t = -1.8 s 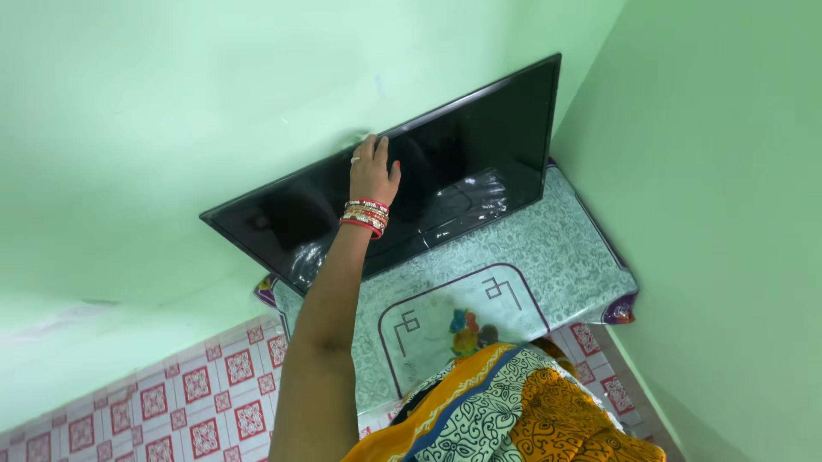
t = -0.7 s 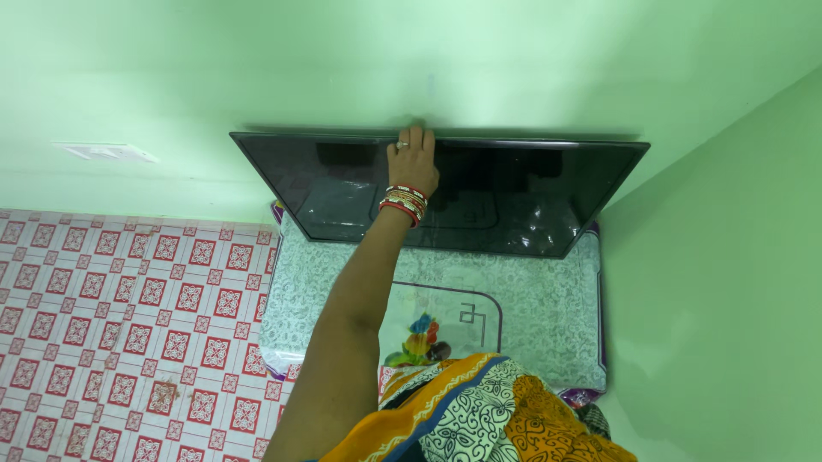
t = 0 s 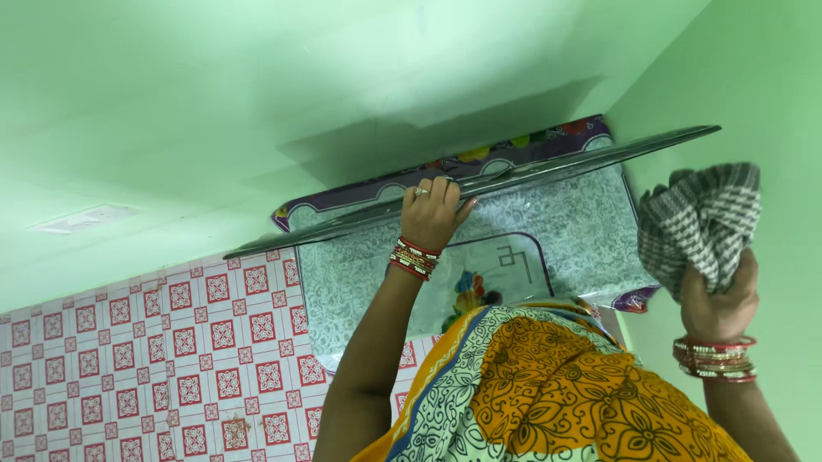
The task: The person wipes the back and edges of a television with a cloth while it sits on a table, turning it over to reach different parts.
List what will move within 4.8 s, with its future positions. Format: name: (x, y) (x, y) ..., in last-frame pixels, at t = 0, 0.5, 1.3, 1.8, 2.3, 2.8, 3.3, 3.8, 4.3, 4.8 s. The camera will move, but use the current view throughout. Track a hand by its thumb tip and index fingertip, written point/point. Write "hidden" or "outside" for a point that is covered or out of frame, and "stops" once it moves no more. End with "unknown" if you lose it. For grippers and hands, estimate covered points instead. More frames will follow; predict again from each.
black flat-screen television: (465, 190) (475, 214) (458, 235) (459, 243) (450, 244) (443, 241) (444, 243) (442, 242) (432, 247) (399, 264)
grey checkered cloth: (697, 225) (569, 187) (528, 232) (572, 212) (490, 251) (486, 244) (460, 252) (469, 261) (476, 243) (401, 249)
left hand: (475, 198)/(452, 189) (478, 233)/(460, 211) (441, 280)/(432, 249) (454, 294)/(445, 256) (481, 283)/(442, 272) (479, 280)/(459, 250) (479, 284)/(456, 270) (478, 284)/(453, 266) (482, 282)/(454, 267) (490, 265)/(462, 247)
right hand: (696, 264)/(731, 248) (585, 219)/(599, 165) (574, 253)/(551, 219) (595, 237)/(595, 204) (509, 251)/(490, 239) (504, 245)/(488, 236) (486, 260)/(466, 253) (491, 256)/(474, 253) (493, 242)/(476, 238) (439, 247)/(407, 237)

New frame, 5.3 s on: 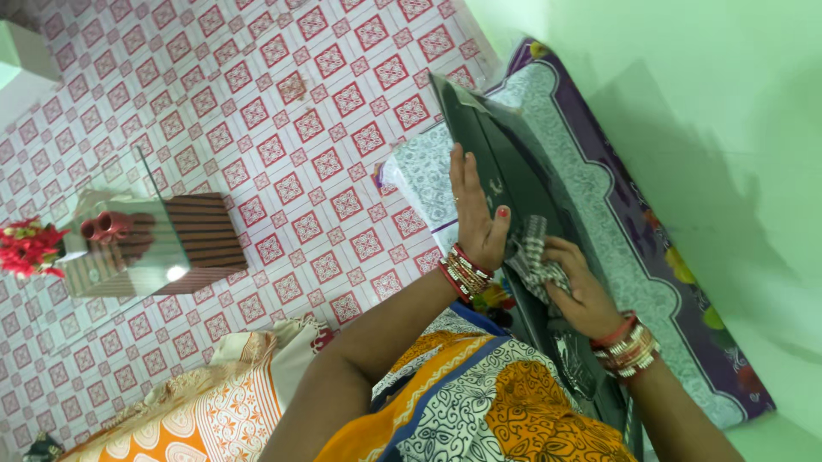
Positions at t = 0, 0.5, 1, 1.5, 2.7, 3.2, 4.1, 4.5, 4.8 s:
black flat-screen television: (539, 257) (543, 240) (529, 236) (521, 235) (541, 224) (543, 223) (543, 236) (540, 245) (544, 253)
grey checkered cloth: (536, 261) (496, 256) (435, 120) (496, 145) (501, 123) (499, 191) (537, 181) (598, 269) (556, 238)
left hand: (510, 208)/(477, 154) (453, 149)/(429, 111) (437, 154)/(422, 110) (470, 161)/(465, 118) (469, 158)/(482, 138) (469, 155)/(485, 138) (454, 159)/(472, 144) stops
right hand: (547, 283)/(541, 256) (523, 277)/(504, 244) (453, 148)/(439, 109) (513, 161)/(510, 142) (509, 136)/(505, 125) (515, 222)/(512, 188) (545, 197)/(548, 183) (598, 270)/(598, 274) (564, 263)/(568, 249)

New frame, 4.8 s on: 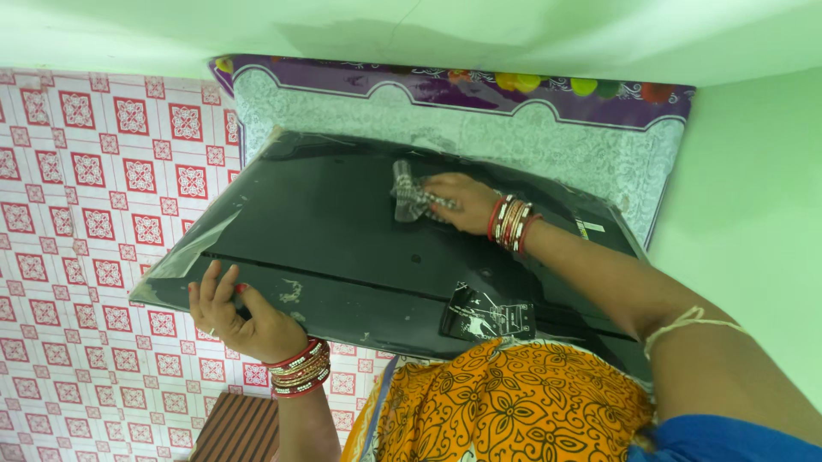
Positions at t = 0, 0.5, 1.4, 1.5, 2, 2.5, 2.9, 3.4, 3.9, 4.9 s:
black flat-screen television: (405, 250) (427, 250) (479, 249) (480, 247) (478, 248) (478, 252) (471, 250) (467, 250) stops
grey checkered cloth: (414, 194) (493, 187) (510, 240) (533, 267) (546, 270) (524, 232) (527, 259) (534, 268) (543, 266) (539, 229)
left hand: (242, 290)/(237, 270) (232, 276)/(230, 255) (484, 341)/(456, 288) (485, 337)/(457, 284) (476, 316)/(457, 281) (474, 319)/(456, 290) (471, 314)/(451, 287) stops
right hand: (441, 204)/(432, 188) (509, 205)/(506, 188) (533, 252)/(522, 237) (558, 281)/(545, 264) (568, 278)/(546, 256) (539, 237)/(519, 221) (546, 267)/(528, 250) (562, 278)/(546, 259) (553, 284)/(551, 260) (529, 219)/(537, 212)

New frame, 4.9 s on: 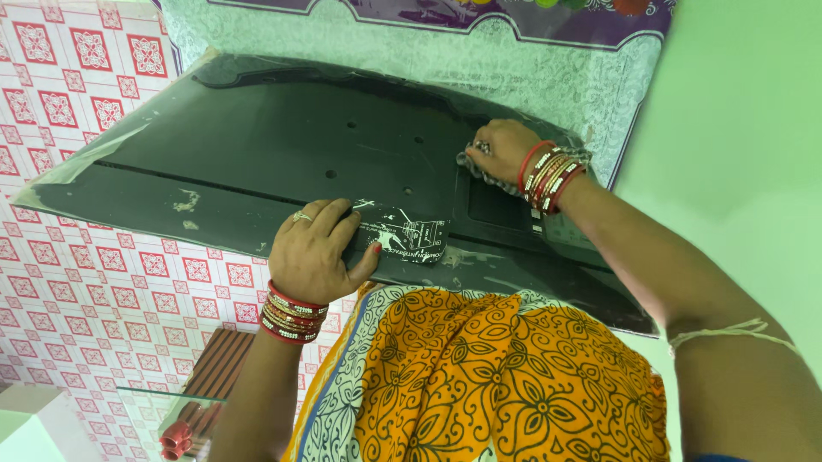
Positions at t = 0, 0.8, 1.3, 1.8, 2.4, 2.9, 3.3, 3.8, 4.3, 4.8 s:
black flat-screen television: (366, 177) (369, 176) (373, 178) (377, 181) stops
grey checkered cloth: (482, 164) (524, 165) (529, 199) (491, 193) (575, 234) (560, 222) (547, 184) (544, 179) (561, 192) (584, 221)
right hand: (469, 154)/(481, 147) (513, 167)/(513, 153) (523, 207)/(520, 190) (483, 201)/(480, 185) (556, 241)/(545, 226) (547, 211)/(549, 197) (535, 170)/(531, 155) (537, 176)/(536, 160) (545, 192)/(535, 177) (559, 218)/(547, 207)

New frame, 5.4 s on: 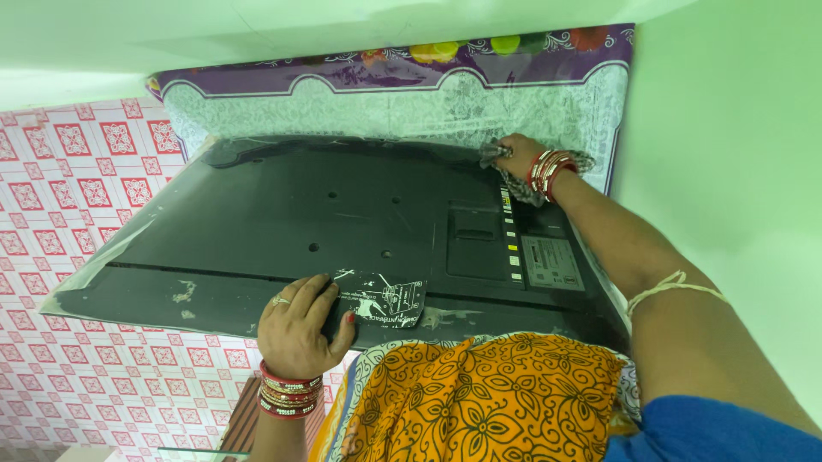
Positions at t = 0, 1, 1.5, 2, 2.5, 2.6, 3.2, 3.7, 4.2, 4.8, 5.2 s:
grey checkered cloth: (506, 167) (480, 166) (416, 152) (533, 167) (539, 161) (533, 146) (460, 117) (474, 125) (483, 180) (470, 200) (459, 229)
right hand: (492, 166)/(495, 149) (460, 164)/(460, 150) (405, 152)/(403, 139) (518, 157)/(524, 149) (503, 153)/(507, 145) (469, 147)/(472, 141) (440, 147)/(449, 141) (415, 147)/(420, 131) (452, 195)/(458, 182) (454, 211)/(455, 198) (453, 244)/(446, 229)

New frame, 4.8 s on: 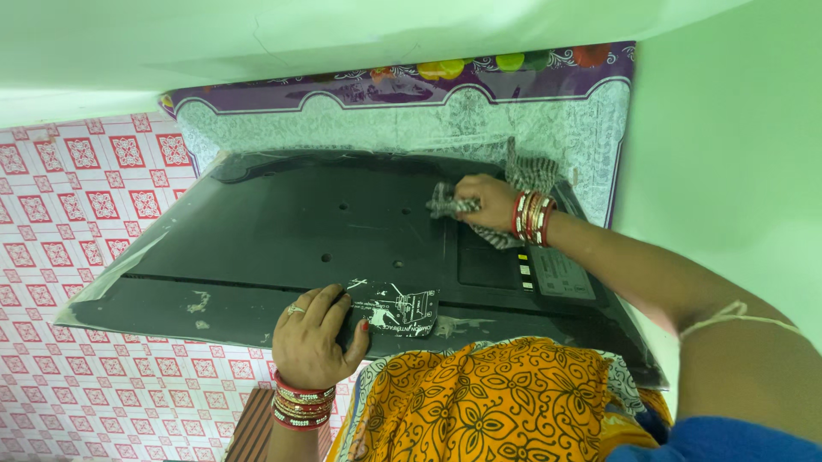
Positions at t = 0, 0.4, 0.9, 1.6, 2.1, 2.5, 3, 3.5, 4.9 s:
black flat-screen television: (365, 254) (366, 251) (366, 252) (369, 262) (376, 269) (373, 268) (356, 289) (357, 287) (372, 268)
grey checkered cloth: (475, 209) (465, 238) (473, 182) (528, 221) (535, 246) (545, 289) (476, 257) (444, 236) (518, 206)
left hand: (363, 315)/(344, 294) (363, 314)/(345, 294) (361, 315)/(344, 296) (356, 310)/(344, 296) (362, 313)/(348, 300) (363, 313)/(348, 301) (362, 329)/(348, 322) (339, 315)/(327, 311) (358, 312)/(351, 310)
right hand: (459, 220)/(460, 207) (459, 253)/(452, 238) (454, 181)/(458, 166) (510, 222)/(514, 206) (517, 247)/(515, 230) (536, 305)/(523, 288) (480, 273)/(464, 265) (383, 319)/(377, 303) (512, 219)/(513, 196)

